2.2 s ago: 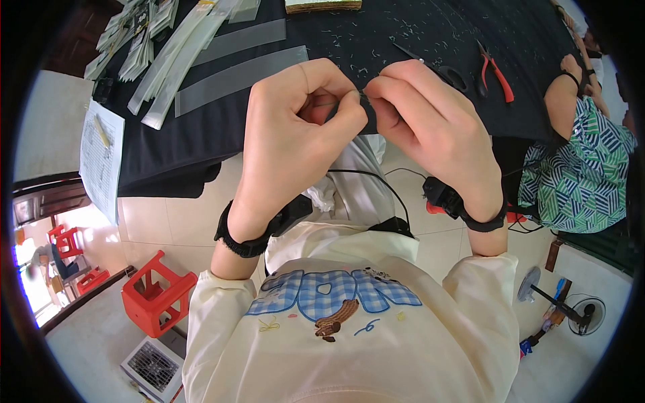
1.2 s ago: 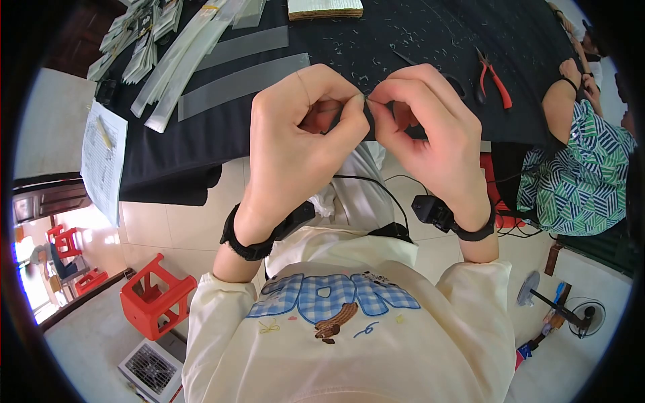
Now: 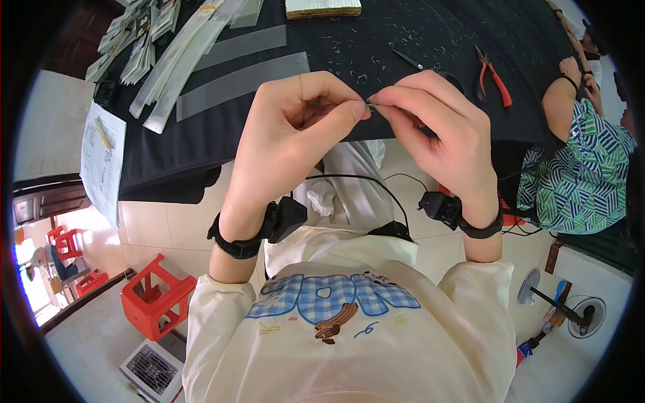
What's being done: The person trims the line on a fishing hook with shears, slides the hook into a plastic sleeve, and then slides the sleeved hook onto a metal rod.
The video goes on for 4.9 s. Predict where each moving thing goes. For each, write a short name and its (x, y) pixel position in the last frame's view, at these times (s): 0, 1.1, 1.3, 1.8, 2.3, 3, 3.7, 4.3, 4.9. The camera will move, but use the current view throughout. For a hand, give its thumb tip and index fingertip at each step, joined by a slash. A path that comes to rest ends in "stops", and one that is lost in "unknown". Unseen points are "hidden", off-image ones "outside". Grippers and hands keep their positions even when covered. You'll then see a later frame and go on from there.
small fishing hook with line: (369, 105) (373, 103) (366, 85) (360, 80) (353, 76) stops
red-handled pliers: (488, 74) (488, 74) (488, 74) (487, 64) (484, 64) (400, 112) (396, 124) (381, 122) (376, 122)
left hand: (357, 111)/(359, 115) (352, 117)/(353, 115) (349, 102)/(352, 99) (354, 88)/(357, 89) (346, 87)/(348, 85) (341, 86)/(345, 83) (342, 85)/(343, 83) stops
right hand: (388, 113)/(386, 99) (390, 109)/(385, 90) (428, 80)/(429, 60) (485, 73)/(495, 77) (484, 72)/(492, 76) (433, 115)/(394, 113) (421, 135)/(403, 137) (409, 135)/(383, 135) (410, 115)/(380, 134)

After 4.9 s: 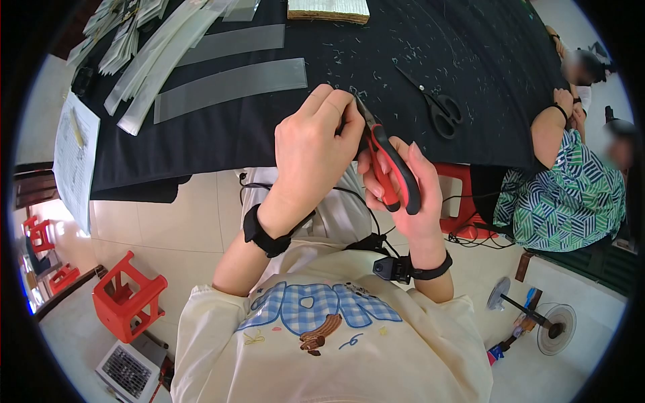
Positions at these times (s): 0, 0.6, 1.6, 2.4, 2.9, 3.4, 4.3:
red-handled pliers: (383, 153) (382, 157) (383, 162) (385, 164) (393, 165) (497, 113) (485, 94)
black shears: (433, 102) (433, 102) (433, 102) (433, 102) (433, 102) (433, 102) (427, 89)
right hand: (415, 145)/(380, 161) (396, 155)/(383, 166) (394, 158)/(387, 171) (397, 159)/(386, 171) (407, 178)/(392, 172) (489, 113)/(486, 115) (430, 115)/(440, 102)

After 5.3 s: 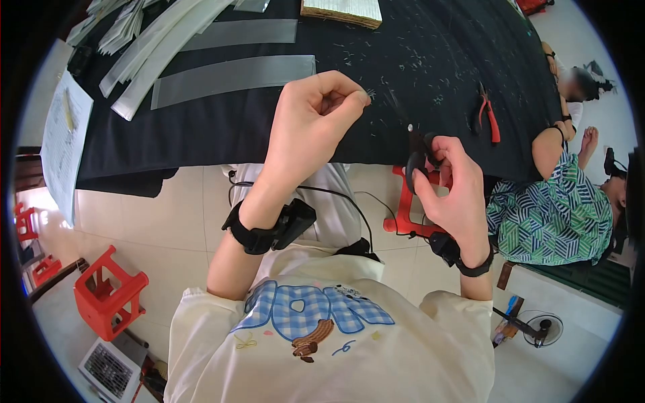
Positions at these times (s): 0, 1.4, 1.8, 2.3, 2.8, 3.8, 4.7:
right hand: (414, 173)/(431, 147) (417, 170)/(434, 155) (416, 170)/(433, 157) (415, 169)/(432, 157) (415, 171)/(432, 160) (407, 171)/(427, 162) (406, 172)/(423, 163)

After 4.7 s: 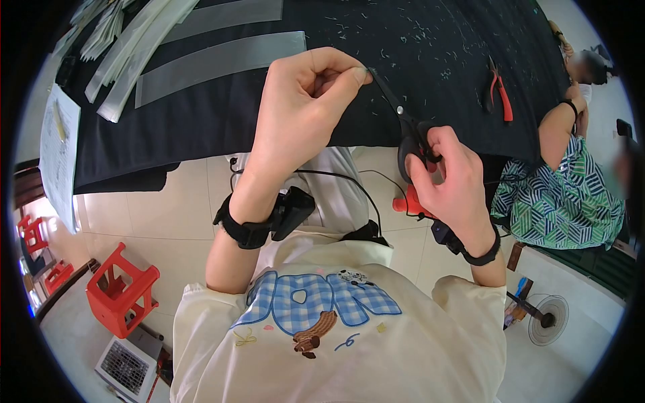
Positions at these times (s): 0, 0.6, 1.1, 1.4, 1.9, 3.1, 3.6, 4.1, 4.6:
small fishing hook with line: (369, 71) (352, 68) (363, 72) (366, 73) (371, 75) (366, 74) (370, 74) stops
black shears: (407, 123) (392, 116) (400, 122) (403, 123) (405, 125) (402, 123) (403, 122) (417, 131) (450, 87)
left hand: (356, 73)/(361, 77) (341, 71)/(346, 76) (355, 80)/(356, 81) (358, 79)/(356, 82) (363, 81)/(363, 82) (357, 78)/(359, 83) (359, 77)/(363, 81) (362, 77)/(366, 81) (355, 74)/(367, 84)
right hand: (409, 156)/(428, 146) (393, 149)/(413, 135) (403, 155)/(423, 145) (404, 158)/(425, 147) (408, 158)/(428, 150) (405, 157)/(425, 145) (405, 156)/(424, 149) (417, 158)/(433, 145) (461, 110)/(472, 96)

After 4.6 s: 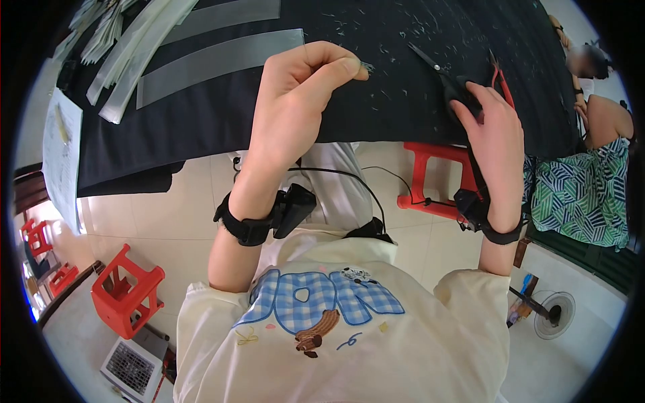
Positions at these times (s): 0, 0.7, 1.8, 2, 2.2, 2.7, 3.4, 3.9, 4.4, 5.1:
small fishing hook with line: (366, 66) (374, 66) (378, 69) (379, 72) (381, 72) (383, 73) (383, 73) (402, 83) (434, 107) (529, 35)
black shears: (448, 80) (422, 52) (422, 52) (422, 52) (422, 52) (422, 52) (456, 82) (470, 83) stops
left hand: (349, 67)/(362, 77) (359, 63)/(365, 68) (362, 76)/(366, 74) (363, 77)/(368, 76) (367, 77)/(368, 76) (369, 78)/(371, 78) (367, 73)/(373, 79) (382, 90)/(389, 86) (410, 122)/(426, 116) (471, 24)/(487, 27)
right hand: (461, 102)/(471, 88) (386, 86)/(391, 76) (389, 70)/(395, 76) (388, 73)/(393, 80) (395, 68)/(396, 74) (429, 76)/(430, 72) (467, 106)/(475, 94) (456, 114)/(450, 102) (445, 119)/(434, 108) (546, 49)/(521, 32)

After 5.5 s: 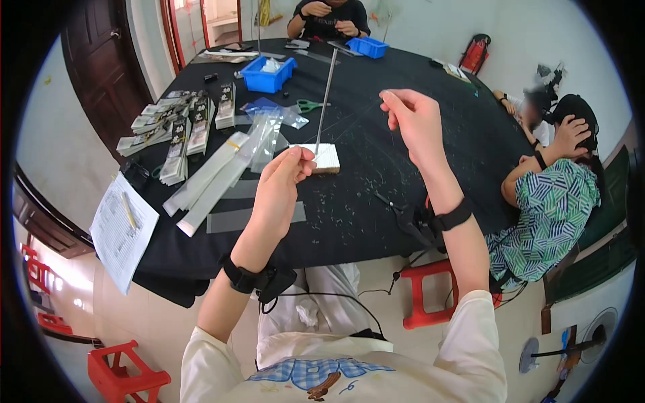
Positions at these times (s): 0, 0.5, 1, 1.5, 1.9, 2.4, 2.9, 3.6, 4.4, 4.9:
small fishing hook with line: (381, 95) (341, 45) (333, 48) (332, 51) (334, 51) (334, 52) (337, 53) (337, 52) (339, 51) (333, 51)
clear plastic sleeve: (264, 141) (264, 141) (264, 141) (264, 141) (264, 141) (264, 141) (264, 141) (264, 141) (250, 147) (369, 149)
left hand: (295, 148)/(310, 158) (318, 126)/(324, 128) (316, 128)/(323, 131) (319, 133)/(326, 134) (318, 134)/(325, 134) (318, 133)/(326, 134) (317, 132)/(325, 133) (313, 131)/(318, 130) (308, 129)/(316, 128) (306, 130)/(312, 129)
right hand: (385, 95)/(380, 98) (345, 43)/(346, 48) (337, 48)/(338, 51) (335, 52)/(337, 53) (338, 54)/(338, 56) (338, 54)/(337, 56) (344, 60)/(340, 63) (265, 171)/(269, 164) (247, 146)/(246, 139) (416, 143)/(409, 136)

